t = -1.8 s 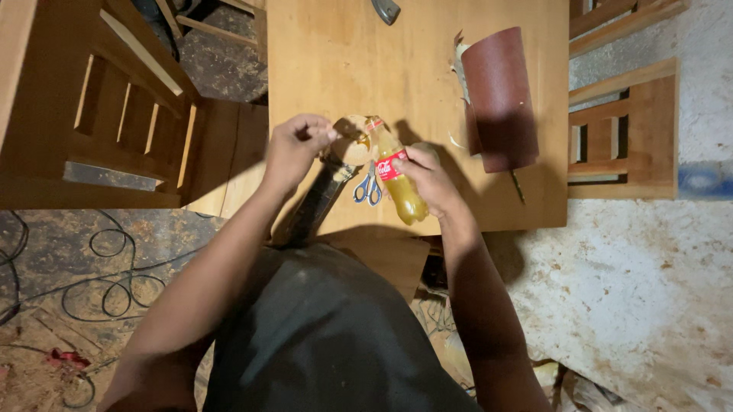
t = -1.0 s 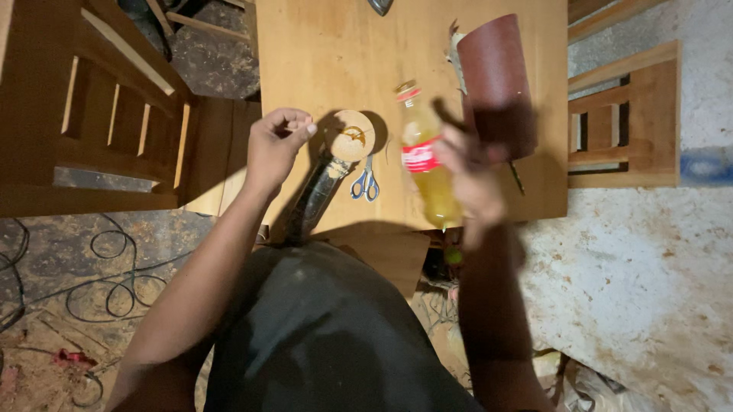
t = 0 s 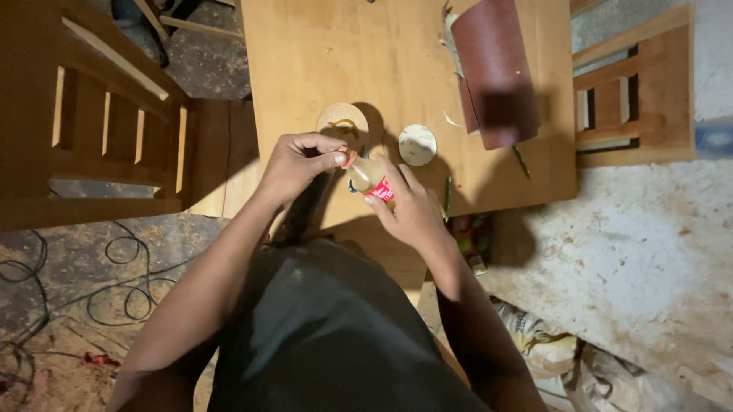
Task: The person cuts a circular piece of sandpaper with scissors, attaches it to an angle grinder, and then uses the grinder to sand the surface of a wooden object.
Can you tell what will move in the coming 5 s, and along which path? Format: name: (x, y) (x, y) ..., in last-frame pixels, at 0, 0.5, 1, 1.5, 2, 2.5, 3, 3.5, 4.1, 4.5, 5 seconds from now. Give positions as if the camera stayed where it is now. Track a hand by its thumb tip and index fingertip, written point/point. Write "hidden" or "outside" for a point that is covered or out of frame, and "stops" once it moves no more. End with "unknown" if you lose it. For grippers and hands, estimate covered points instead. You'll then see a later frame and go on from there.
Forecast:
plastic Coca-Cola bottle of amber glue: (376, 185) (382, 228) (408, 205) (433, 213) (441, 132) (459, 68) (460, 50) (411, 23) (432, 28) stops
red bottle cap: (347, 157) (369, 176) (427, 147) (470, 152) (468, 86) (482, 46) (479, 27) outside (454, 7) (454, 6) (460, 5)
black angle grinder with round pad: (321, 177) (321, 177) (321, 177) (321, 177) (321, 177) (321, 177) (316, 162) (312, 165) (313, 168) (315, 167) (317, 161)
left hand: (343, 156)/(344, 149) (347, 183)/(356, 169) (370, 169)/(378, 152) (396, 163)/(404, 160) (406, 156)/(406, 140) (527, 274)/(528, 204) (318, 171)/(294, 147) (325, 186)/(301, 160) (326, 186)/(298, 158) (326, 183)/(301, 154) (322, 187)/(301, 156)
right hand: (369, 199)/(380, 157) (377, 212)/(361, 194) (391, 202)/(386, 176) (391, 217)/(387, 179) (424, 122)/(429, 112) (438, 67)/(471, 51) (446, 65)/(474, 46) (403, 64)/(417, 54) (402, 52)/(433, 41) (401, 56)/(425, 46) (410, 146)/(430, 114)

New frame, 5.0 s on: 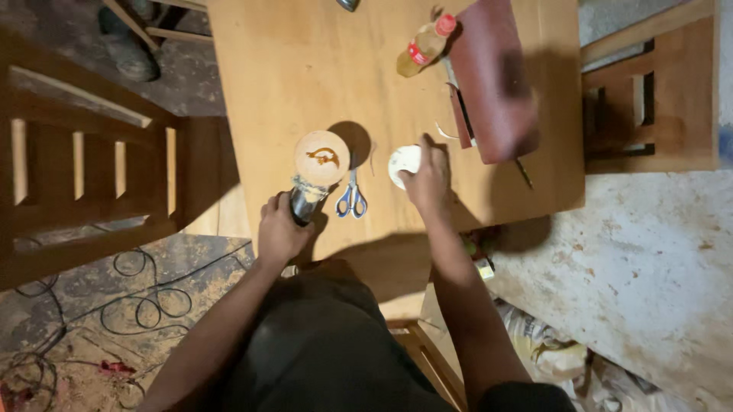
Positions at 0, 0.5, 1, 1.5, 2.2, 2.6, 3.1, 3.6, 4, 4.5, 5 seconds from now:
round sandpaper disc: (408, 167) (354, 165) (342, 172) (338, 145) (325, 148) (324, 153) (334, 144) (329, 163) (326, 159) (333, 173) (324, 188)
right hand: (404, 172)/(424, 139) (348, 166)/(351, 150) (290, 211)/(317, 159) (283, 204)/(322, 150) (274, 205)/(310, 145) (274, 209)/(312, 151) (284, 197)/(323, 144) (278, 211)/(317, 155) (275, 208)/(312, 151) (285, 220)/(322, 165) (293, 225)/(310, 182)

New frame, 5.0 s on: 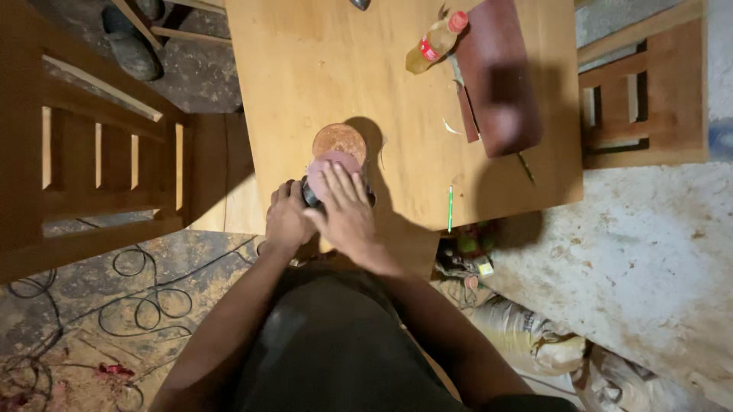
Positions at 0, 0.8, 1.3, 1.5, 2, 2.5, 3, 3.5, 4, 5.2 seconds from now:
round sandpaper disc: (333, 176) (344, 167) (375, 188) (374, 185) (329, 155) (320, 181) (369, 169) (317, 185) (373, 151) (350, 171)
right hand: (306, 211)/(322, 168) (337, 199)/(331, 175) (401, 182)/(385, 175) (407, 177)/(388, 169) (318, 182)/(318, 156) (307, 196)/(316, 166) (394, 166)/(376, 157) (324, 201)/(321, 184) (364, 168)/(378, 144) (345, 201)/(337, 187)

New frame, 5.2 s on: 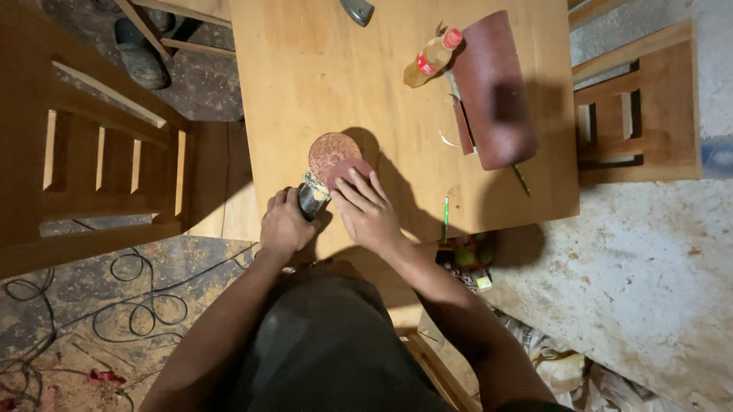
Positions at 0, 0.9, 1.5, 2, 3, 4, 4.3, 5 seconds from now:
plastic Coca-Cola bottle of amber glue: (431, 59) (431, 59) (431, 59) (431, 59) (431, 59) (451, 97) stops
red bottle cap: (452, 38) (452, 38) (452, 38) (452, 38) (452, 38) (471, 84) (474, 77) (474, 77)
round sandpaper disc: (349, 179) (332, 151) (338, 198) (392, 181) (349, 116) stops
blue-handled scissors: (361, 202) (361, 202) (361, 202) (361, 202) (463, 148) (451, 168) stops
right hand: (343, 208)/(336, 194) (315, 185)/(325, 151) (337, 222)/(336, 207) (419, 181)/(406, 172) (437, 151)/(450, 145) (458, 93)/(494, 76) (437, 125)/(439, 128) (323, 42)/(318, 8)

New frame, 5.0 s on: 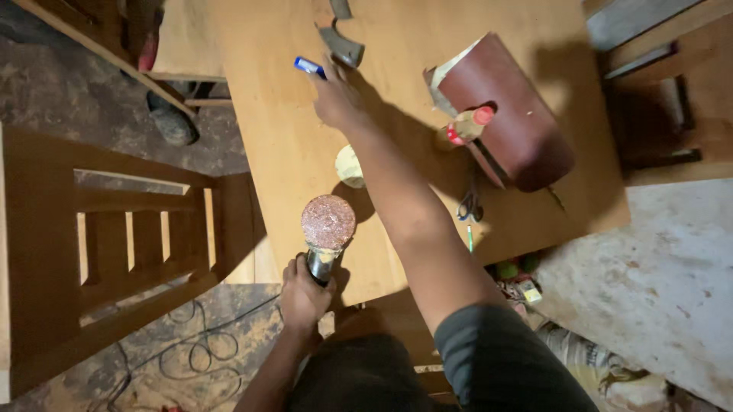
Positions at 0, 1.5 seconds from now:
blue lighter: (309, 68) (381, 275)
left hand: (332, 280)/(304, 256) (315, 299)/(291, 276)
right hand: (324, 107)/(317, 75) (374, 235)/(368, 247)

